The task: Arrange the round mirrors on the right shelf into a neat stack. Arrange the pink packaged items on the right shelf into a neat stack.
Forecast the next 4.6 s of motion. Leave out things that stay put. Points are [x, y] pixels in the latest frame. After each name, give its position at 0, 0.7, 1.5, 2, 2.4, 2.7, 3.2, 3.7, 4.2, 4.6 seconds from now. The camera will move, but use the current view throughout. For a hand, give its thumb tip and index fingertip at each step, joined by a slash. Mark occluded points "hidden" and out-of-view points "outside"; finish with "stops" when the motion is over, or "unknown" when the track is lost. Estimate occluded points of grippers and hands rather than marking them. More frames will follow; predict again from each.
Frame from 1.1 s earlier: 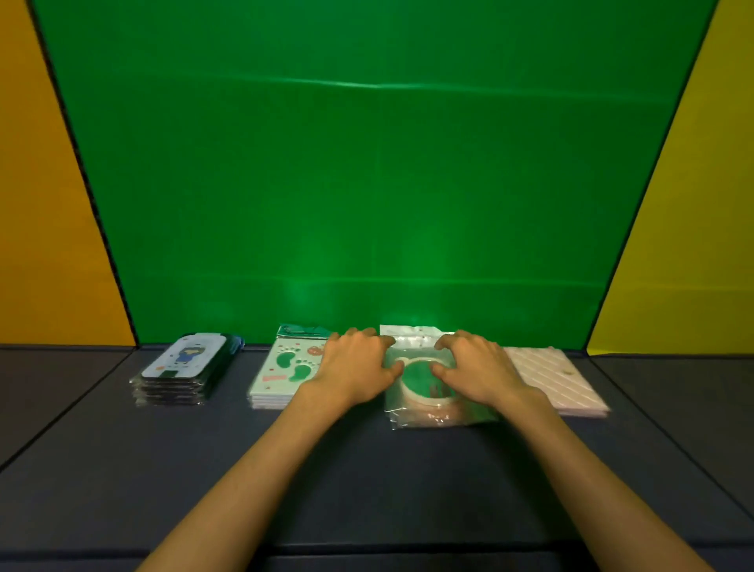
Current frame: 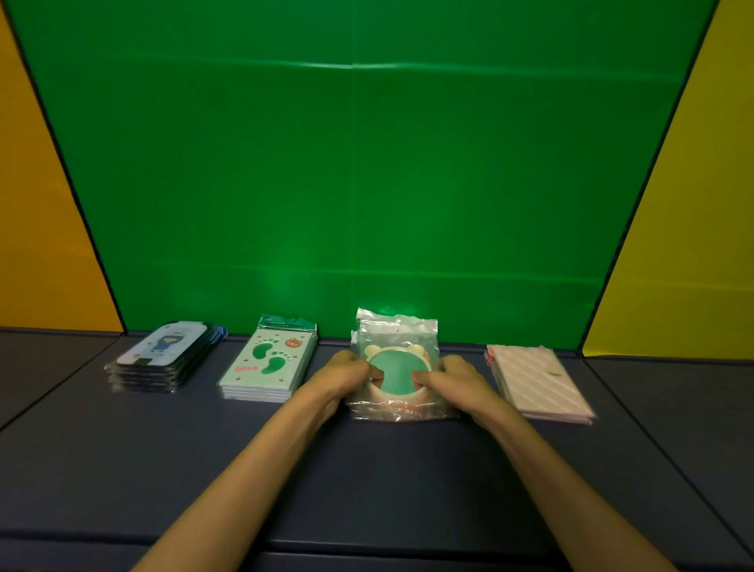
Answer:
stack of bagged round bear-ear mirrors: [397, 368] [400, 344] [398, 343] [391, 349] [388, 362] stops
left hand: [380, 380]/[375, 373] [391, 373]/[361, 327] [387, 371]/[381, 329] [385, 370]/[374, 353] [379, 381]/[372, 378] [376, 362]/[363, 368] [376, 368]/[350, 336] [376, 351]/[367, 304] [449, 345]/[440, 303] [534, 367]/[511, 330]
right hand: [413, 379]/[422, 382] [408, 367]/[430, 325] [407, 374]/[422, 341] [402, 370]/[402, 356] [401, 385]/[406, 390] [404, 376]/[411, 388] [398, 371]/[425, 375] [393, 355]/[411, 321] [466, 344]/[477, 316] [550, 368]/[551, 346]

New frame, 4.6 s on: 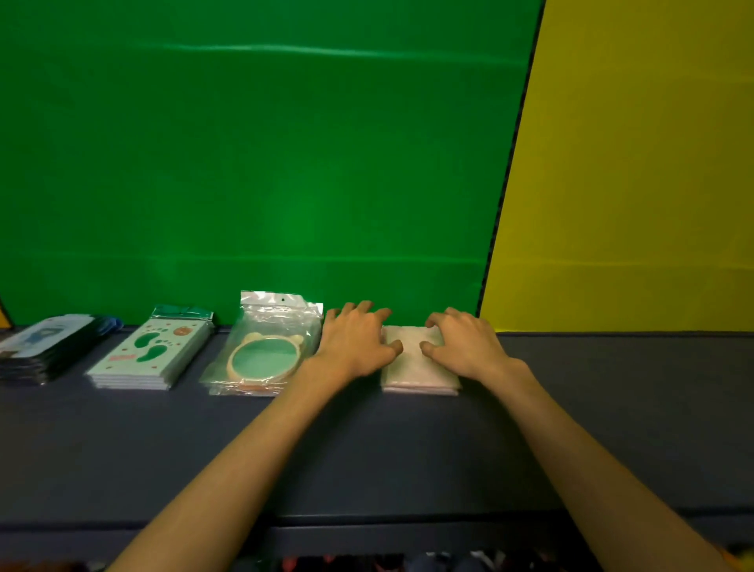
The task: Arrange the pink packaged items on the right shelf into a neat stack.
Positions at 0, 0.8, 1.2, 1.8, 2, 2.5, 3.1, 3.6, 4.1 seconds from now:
stack of pink quilted packages: [416, 359] [415, 357] [411, 344] [409, 329] [409, 331] [410, 325] [403, 332] [405, 353] [405, 353]
left hand: [399, 343]/[388, 310] [399, 357]/[387, 359] [394, 350]/[382, 337] [401, 331]/[371, 297] [400, 329]/[362, 293] [401, 331]/[372, 291] [389, 336]/[375, 331] [393, 349]/[383, 356] [395, 348]/[374, 364]
right hand: [420, 344]/[427, 324] [434, 353]/[450, 356] [428, 355]/[432, 349] [420, 338]/[430, 311] [421, 337]/[426, 308] [415, 340]/[421, 310] [419, 342]/[426, 328] [420, 353]/[429, 357] [421, 355]/[434, 356]

